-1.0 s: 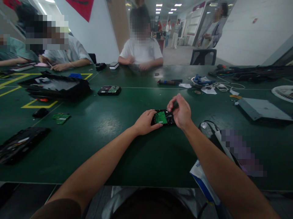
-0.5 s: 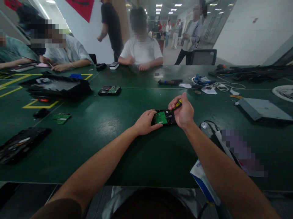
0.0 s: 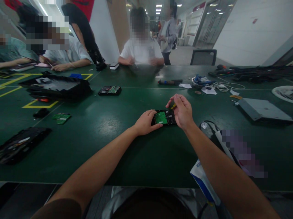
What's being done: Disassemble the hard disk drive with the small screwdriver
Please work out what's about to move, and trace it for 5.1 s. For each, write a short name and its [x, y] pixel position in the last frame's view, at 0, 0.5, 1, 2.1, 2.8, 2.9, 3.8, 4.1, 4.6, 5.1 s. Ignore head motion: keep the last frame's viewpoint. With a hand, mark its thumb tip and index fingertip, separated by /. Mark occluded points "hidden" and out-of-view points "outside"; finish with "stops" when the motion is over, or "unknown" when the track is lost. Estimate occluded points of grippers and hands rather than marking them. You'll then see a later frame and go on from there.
right hand: [175, 95]/[173, 99] [180, 94]/[174, 100] [179, 94]/[170, 99] [176, 95]/[173, 101] [176, 95]/[173, 103] [175, 95]/[172, 103] [173, 97]/[174, 100] [170, 99]/[174, 101] [171, 100]/[178, 97] [170, 102]/[180, 93]

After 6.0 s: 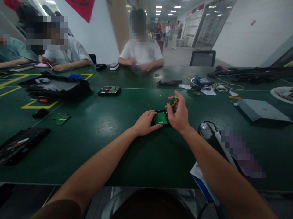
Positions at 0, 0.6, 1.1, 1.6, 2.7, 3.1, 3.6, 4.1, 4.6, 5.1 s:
black hard disk drive with green circuit board: [164, 119] [165, 118] [166, 118] [162, 116] [159, 114] stops
small yellow and black screwdriver: [174, 105] [187, 115] [187, 118] [187, 118] [178, 124] [180, 125] stops
left hand: [162, 126]/[158, 113] [162, 126]/[158, 112] [162, 127]/[158, 111] [158, 125]/[152, 109] [157, 123]/[153, 110] stops
right hand: [169, 105]/[175, 90] [183, 105]/[183, 105] [177, 110]/[175, 109] [177, 110]/[177, 110] [166, 112]/[165, 112] [163, 118]/[163, 118] stops

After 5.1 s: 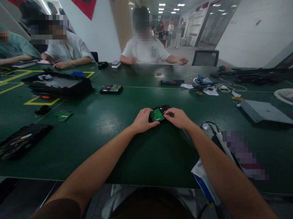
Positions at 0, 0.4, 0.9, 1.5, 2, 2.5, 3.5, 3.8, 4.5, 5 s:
small yellow and black screwdriver: [181, 126] [178, 116] [180, 108] [188, 101] [189, 100] [181, 100] [185, 99] [184, 99] [184, 99] [180, 101]
right hand: [165, 115]/[165, 116] [174, 108]/[172, 103] [177, 102]/[180, 97] [195, 92]/[194, 90] [196, 91]/[197, 96] [187, 98]/[189, 98] [191, 96]/[194, 97] [185, 100]/[192, 96] [186, 95]/[194, 90] [174, 102]/[185, 92]

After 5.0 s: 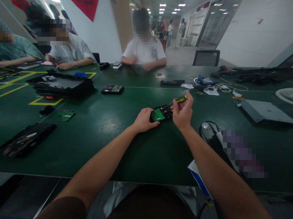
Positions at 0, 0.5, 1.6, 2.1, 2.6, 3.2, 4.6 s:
small yellow and black screwdriver: [179, 101] [178, 101] [174, 103] [175, 103] [174, 105] [175, 103] [175, 105]
right hand: [174, 102]/[185, 92] [173, 103]/[185, 91] [170, 106]/[177, 93] [170, 106]/[176, 93] [168, 106]/[174, 95] [172, 104]/[176, 92] [168, 106]/[174, 95]

